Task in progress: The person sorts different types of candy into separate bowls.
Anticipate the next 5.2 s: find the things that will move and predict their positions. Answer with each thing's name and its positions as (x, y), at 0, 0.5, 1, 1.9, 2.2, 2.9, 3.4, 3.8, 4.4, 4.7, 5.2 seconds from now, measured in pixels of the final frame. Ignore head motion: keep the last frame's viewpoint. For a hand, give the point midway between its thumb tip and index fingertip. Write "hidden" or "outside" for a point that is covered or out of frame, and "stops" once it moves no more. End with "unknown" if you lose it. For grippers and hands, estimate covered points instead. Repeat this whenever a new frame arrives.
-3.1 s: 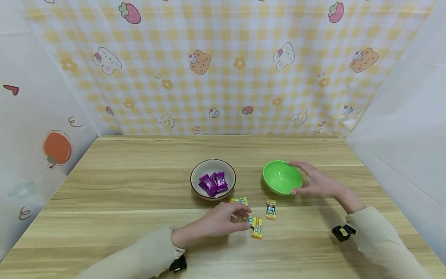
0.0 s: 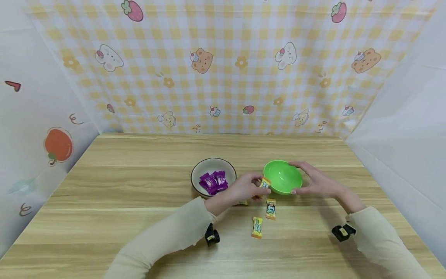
yellow wrapped candy: (264, 184) (276, 176) (280, 168) (279, 183) stops
left hand: (269, 190) (279, 180) (285, 173) (283, 180) (275, 188) (263, 212) (260, 223) (259, 229) (255, 229) stops

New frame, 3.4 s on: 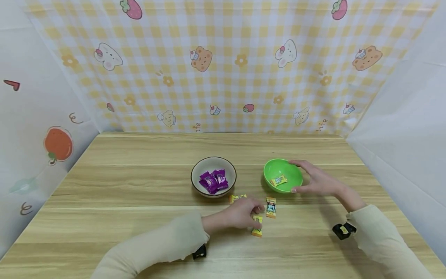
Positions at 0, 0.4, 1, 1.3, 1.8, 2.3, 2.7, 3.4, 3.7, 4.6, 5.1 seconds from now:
yellow wrapped candy: (257, 226) (257, 225) (255, 227) (252, 228) (251, 229) (254, 222) (259, 210) (267, 184) (272, 178) (278, 177) (278, 177)
left hand: (261, 222) (259, 228) (256, 228) (254, 229) (254, 230) (257, 222) (261, 209) (269, 183) (274, 177) (276, 174) (271, 192)

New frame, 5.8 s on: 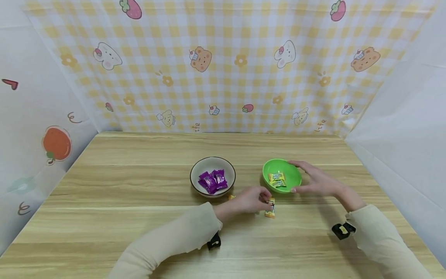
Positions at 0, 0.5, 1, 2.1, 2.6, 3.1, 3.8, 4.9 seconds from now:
yellow and black wrapped candy: (270, 208) (269, 207) (269, 204) (270, 210) (269, 215) (272, 210) (274, 186) (280, 181)
left hand: (271, 205) (271, 205) (269, 207) (267, 214) (266, 219) (269, 213) (272, 188) (280, 175)

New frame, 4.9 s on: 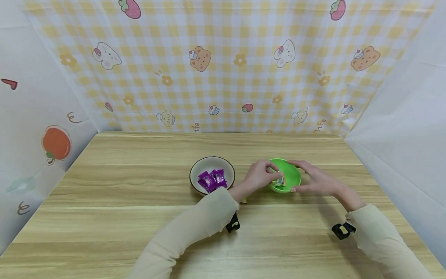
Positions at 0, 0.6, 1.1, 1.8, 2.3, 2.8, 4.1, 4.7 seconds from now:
yellow wrapped candy: (244, 201) (244, 201) (244, 201) (244, 201) (242, 203) (243, 213) (250, 218) (256, 204)
left hand: (280, 174) (273, 175) (264, 194) (251, 206) (246, 207) (241, 216) (248, 221) (255, 209)

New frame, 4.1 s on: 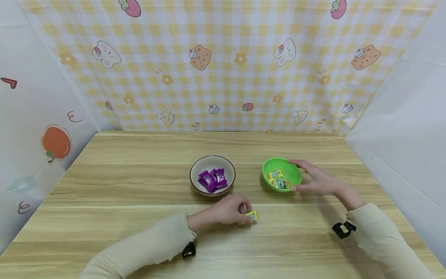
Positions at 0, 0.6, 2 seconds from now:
yellow wrapped candy: (251, 216) (257, 203) hidden
left hand: (249, 220) (255, 208) unknown

